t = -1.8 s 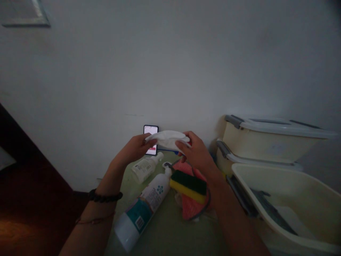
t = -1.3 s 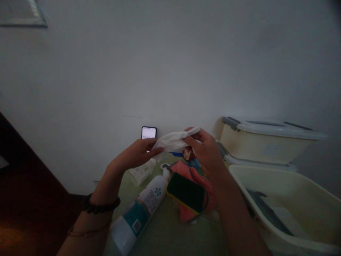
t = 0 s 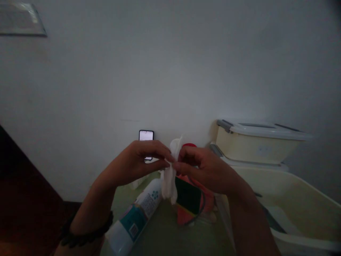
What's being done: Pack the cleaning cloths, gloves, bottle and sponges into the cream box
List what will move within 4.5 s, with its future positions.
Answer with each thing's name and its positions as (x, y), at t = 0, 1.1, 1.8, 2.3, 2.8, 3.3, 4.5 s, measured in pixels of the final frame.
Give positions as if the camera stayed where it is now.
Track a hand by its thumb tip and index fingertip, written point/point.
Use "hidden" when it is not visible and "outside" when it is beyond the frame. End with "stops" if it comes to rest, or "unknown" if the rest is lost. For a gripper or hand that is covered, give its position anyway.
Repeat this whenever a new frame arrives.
white glove: (170, 174) (169, 168) (168, 178) (173, 183) (178, 175) (173, 176) (167, 174)
left hand: (169, 165)/(174, 164) (167, 156)/(166, 150) (161, 161)/(158, 158) (158, 149)/(155, 151) (169, 165)/(161, 172) (160, 154)/(152, 159) (156, 154)/(153, 159)
right hand: (174, 168)/(178, 170) (176, 157)/(175, 153) (178, 166)/(177, 162) (198, 147)/(203, 159) (196, 137)/(199, 159) (195, 140)/(200, 154) (181, 152)/(189, 161)

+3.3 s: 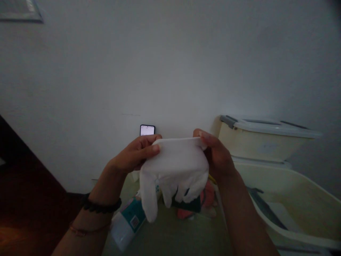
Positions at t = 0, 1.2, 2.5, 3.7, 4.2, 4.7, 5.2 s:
white glove: (175, 169) (169, 167) (179, 167) (178, 167) (174, 179) (165, 176) (166, 176)
left hand: (161, 147)/(153, 153) (158, 148)/(154, 153) (170, 154)/(170, 149) (155, 186)/(159, 181) (173, 163)/(177, 167) (164, 161)/(165, 158) (162, 166)/(164, 158)
right hand: (199, 134)/(203, 148) (183, 146)/(192, 154) (190, 138)/(190, 138) (191, 131)/(190, 130) (170, 154)/(173, 148) (170, 166)/(175, 161) (171, 164)/(174, 160)

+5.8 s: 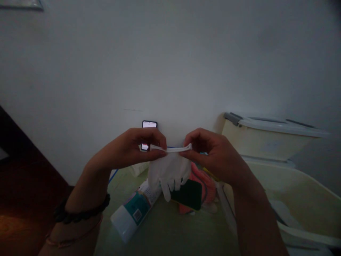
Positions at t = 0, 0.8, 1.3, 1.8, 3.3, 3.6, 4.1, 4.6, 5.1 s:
white glove: (169, 170) (170, 169) (177, 183) (197, 184) (196, 169) (193, 174) (197, 179) (198, 179) (194, 182)
left hand: (163, 155)/(163, 151) (162, 155)/(158, 154) (172, 161)/(168, 161) (192, 161)/(193, 162) (184, 152)/(188, 154) (185, 151)/(188, 155) (193, 171)/(191, 168) (185, 159)/(185, 158) (197, 175)/(192, 171)
right hand: (180, 154)/(185, 148) (181, 147)/(173, 147) (187, 157)/(183, 159) (217, 161)/(214, 166) (218, 159)/(209, 158) (217, 160)/(211, 162) (213, 159)/(207, 159) (216, 165)/(216, 165) (216, 170)/(220, 170)

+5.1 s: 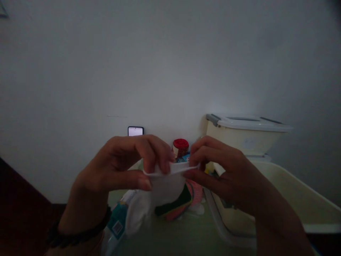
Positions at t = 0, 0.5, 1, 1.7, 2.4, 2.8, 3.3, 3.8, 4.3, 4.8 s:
white glove: (160, 190) (166, 193) (175, 188) (170, 198) (168, 193) (174, 175) (174, 173) (178, 185) (179, 184) (194, 175)
left hand: (158, 184)/(153, 180) (162, 160)/(153, 167) (160, 173)/(160, 173) (171, 176)/(179, 177) (163, 159)/(152, 168) (167, 167)/(159, 162) (170, 162)/(173, 141) (181, 170)/(176, 164) (178, 171)/(177, 169) (169, 175)/(172, 171)
right hand: (185, 175)/(191, 174) (195, 192)/(203, 188) (197, 178)/(201, 172) (186, 192)/(187, 181) (197, 175)/(200, 179) (192, 171)/(196, 175) (193, 162)/(195, 169) (183, 167)/(182, 163) (188, 159)/(187, 161) (200, 147)/(197, 151)

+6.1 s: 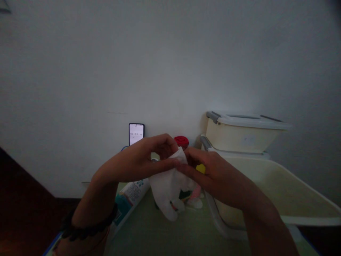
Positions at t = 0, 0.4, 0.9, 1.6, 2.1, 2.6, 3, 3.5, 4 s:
white glove: (170, 183) (176, 180) (162, 161) (161, 154) (161, 155) (163, 152) (160, 155) (159, 153) (168, 167)
left hand: (179, 163)/(178, 157) (170, 151)/(169, 151) (150, 133)/(148, 135) (148, 129)/(145, 130) (148, 127)/(145, 130) (149, 128)/(146, 130) (149, 128)/(145, 129) (149, 127)/(145, 127) (182, 150)/(176, 151)
right hand: (178, 164)/(184, 173) (179, 166)/(183, 172) (187, 158)/(192, 169) (181, 162)/(190, 160) (184, 168)/(183, 152) (183, 158)/(186, 164) (187, 153)/(191, 163) (190, 157)/(193, 168) (182, 163)/(177, 160)

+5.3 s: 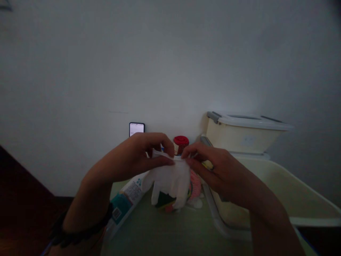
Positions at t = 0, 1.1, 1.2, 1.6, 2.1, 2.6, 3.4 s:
white glove: (170, 177) (177, 192) (176, 194) (175, 183) (172, 180) (173, 179) (179, 181)
left hand: (172, 163)/(171, 159) (165, 170)/(160, 170) (163, 173)/(159, 174) (158, 163)/(156, 159) (162, 158)/(164, 149) (165, 156)/(164, 154) (182, 156)/(182, 152)
right hand: (189, 162)/(182, 164) (184, 174)/(190, 176) (184, 175)/(188, 180) (188, 165)/(192, 169) (189, 164)/(194, 167) (188, 164)/(194, 166) (183, 155)/(183, 157)

